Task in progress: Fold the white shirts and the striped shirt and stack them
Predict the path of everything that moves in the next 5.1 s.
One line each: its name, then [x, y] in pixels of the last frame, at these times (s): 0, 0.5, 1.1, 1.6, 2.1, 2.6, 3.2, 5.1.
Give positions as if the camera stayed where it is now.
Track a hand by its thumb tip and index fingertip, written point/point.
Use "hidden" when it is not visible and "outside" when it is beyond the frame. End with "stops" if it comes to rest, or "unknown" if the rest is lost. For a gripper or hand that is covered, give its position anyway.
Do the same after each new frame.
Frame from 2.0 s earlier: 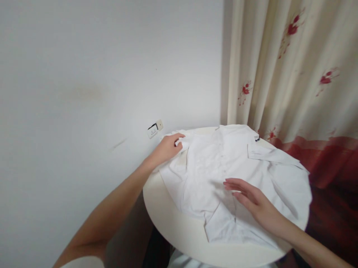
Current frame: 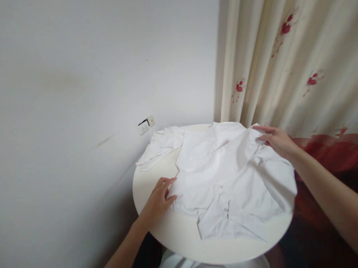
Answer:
left hand: [172, 196]/[177, 180] [176, 205]/[191, 199] [172, 168]/[177, 169] [192, 186]/[196, 172] [185, 211]/[192, 185] [191, 179]/[194, 166] [188, 179]/[190, 167] [190, 174]/[193, 163]

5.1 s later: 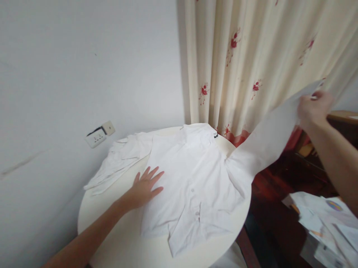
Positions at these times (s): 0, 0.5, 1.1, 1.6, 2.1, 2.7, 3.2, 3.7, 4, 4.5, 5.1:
white button-up long-sleeve shirt: [193, 182] [193, 183] [196, 180] [195, 181] [194, 181] [192, 179] [189, 174] [193, 180] stops
left hand: [161, 186]/[164, 173] [161, 144]/[166, 144] [166, 153]/[166, 153] [157, 146]/[160, 141] [162, 146]/[165, 139] [238, 187]/[238, 187] [232, 189]/[232, 187] [162, 148]/[158, 147] [159, 144]/[157, 144] [182, 149]/[184, 144] [189, 169]/[192, 160]
right hand: [301, 94]/[300, 94] [181, 147]/[179, 144] [206, 143]/[204, 145] [220, 150]/[218, 152] [219, 151]/[220, 154] [225, 155]/[227, 158] [225, 155]/[228, 158] [225, 154]/[229, 159] [226, 154]/[227, 159] [225, 152]/[221, 151] [222, 168]/[223, 159]

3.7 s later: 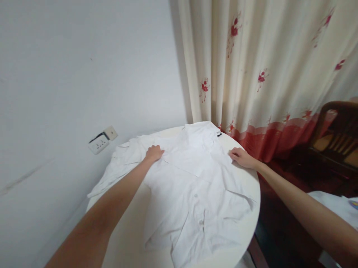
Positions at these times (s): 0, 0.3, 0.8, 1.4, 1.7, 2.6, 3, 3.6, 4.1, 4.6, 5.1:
white button-up long-sleeve shirt: [197, 183] [197, 184] [197, 183] [198, 184] [198, 182] [196, 187] [197, 189] [196, 187] [198, 185] [197, 187] [196, 191]
left hand: [163, 150]/[160, 149] [160, 146]/[159, 146] [184, 151]/[186, 145] [191, 172]/[194, 163] [165, 181]/[170, 171] [154, 256]/[167, 231] [145, 255]/[156, 245] [149, 245]/[160, 241] [150, 244]/[159, 241] [154, 246]/[162, 218] outside/[190, 246]
right hand: [230, 154]/[234, 160] [230, 154]/[232, 159] [229, 152]/[225, 152] [226, 170]/[228, 160] [232, 155]/[228, 148] [235, 206]/[223, 190] [240, 212]/[229, 192] [234, 162]/[232, 160] [228, 171]/[228, 160] [236, 193]/[229, 174] [243, 255]/[224, 228]

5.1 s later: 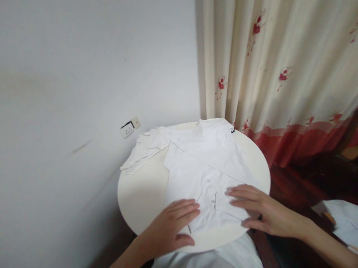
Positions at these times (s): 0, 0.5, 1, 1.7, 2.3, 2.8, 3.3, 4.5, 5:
white button-up long-sleeve shirt: [208, 172] [208, 171] [209, 170] [208, 169] [207, 165] stops
left hand: [193, 245]/[201, 212] [194, 231]/[202, 220] [191, 209]/[195, 211] [191, 203]/[189, 208] [185, 200]/[186, 188] [186, 196]/[186, 191] [179, 206]/[179, 202] [211, 207]/[212, 184] [209, 214]/[209, 189]
right hand: [247, 226]/[231, 204] [247, 225]/[232, 210] [247, 233]/[230, 208] [242, 211]/[232, 205] [229, 182]/[227, 174] [228, 179]/[226, 172] [248, 193]/[246, 184] [228, 197]/[217, 181] [226, 204]/[221, 181]

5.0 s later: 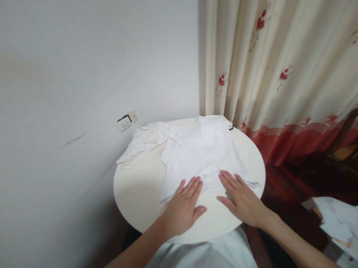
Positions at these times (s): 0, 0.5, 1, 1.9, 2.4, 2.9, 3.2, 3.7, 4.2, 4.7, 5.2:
white button-up long-sleeve shirt: [204, 162] [205, 162] [205, 161] [204, 161] [201, 173] [199, 180] [200, 172] [200, 170] stops
left hand: [205, 208]/[205, 183] [179, 209]/[181, 186] [166, 204]/[172, 186] [164, 198]/[174, 194] [147, 216]/[154, 213] [146, 189]/[139, 198] [165, 165]/[156, 172] [168, 163]/[160, 169] [180, 151]/[180, 154] [199, 164]/[196, 166] [205, 175]/[208, 163]
right hand: [221, 198]/[218, 176] [235, 198]/[232, 176] [264, 184]/[259, 170] [259, 186]/[249, 184] [270, 202]/[262, 200] [261, 179]/[262, 184] [231, 159]/[237, 164] [228, 156]/[230, 160] [228, 156]/[228, 158] [229, 156]/[229, 159] [213, 163]/[210, 155]

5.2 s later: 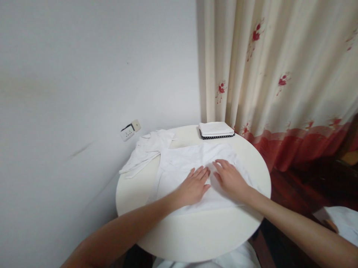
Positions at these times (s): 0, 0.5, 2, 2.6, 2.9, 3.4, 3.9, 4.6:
white button-up long-sleeve shirt: [204, 179] [203, 179] [203, 180] [199, 180] [203, 180] [203, 180] [206, 202] [202, 181]
left hand: [208, 185]/[211, 172] [177, 183]/[176, 171] [165, 194]/[168, 180] [174, 207]/[182, 191] [162, 220]/[171, 202] [150, 215]/[166, 206] unknown
right hand: [216, 173]/[213, 164] [227, 173]/[226, 164] [242, 177]/[241, 168] [232, 185]/[228, 167] [243, 206]/[233, 185] [258, 201]/[245, 195] [278, 210]/[272, 211] [228, 158]/[228, 158]

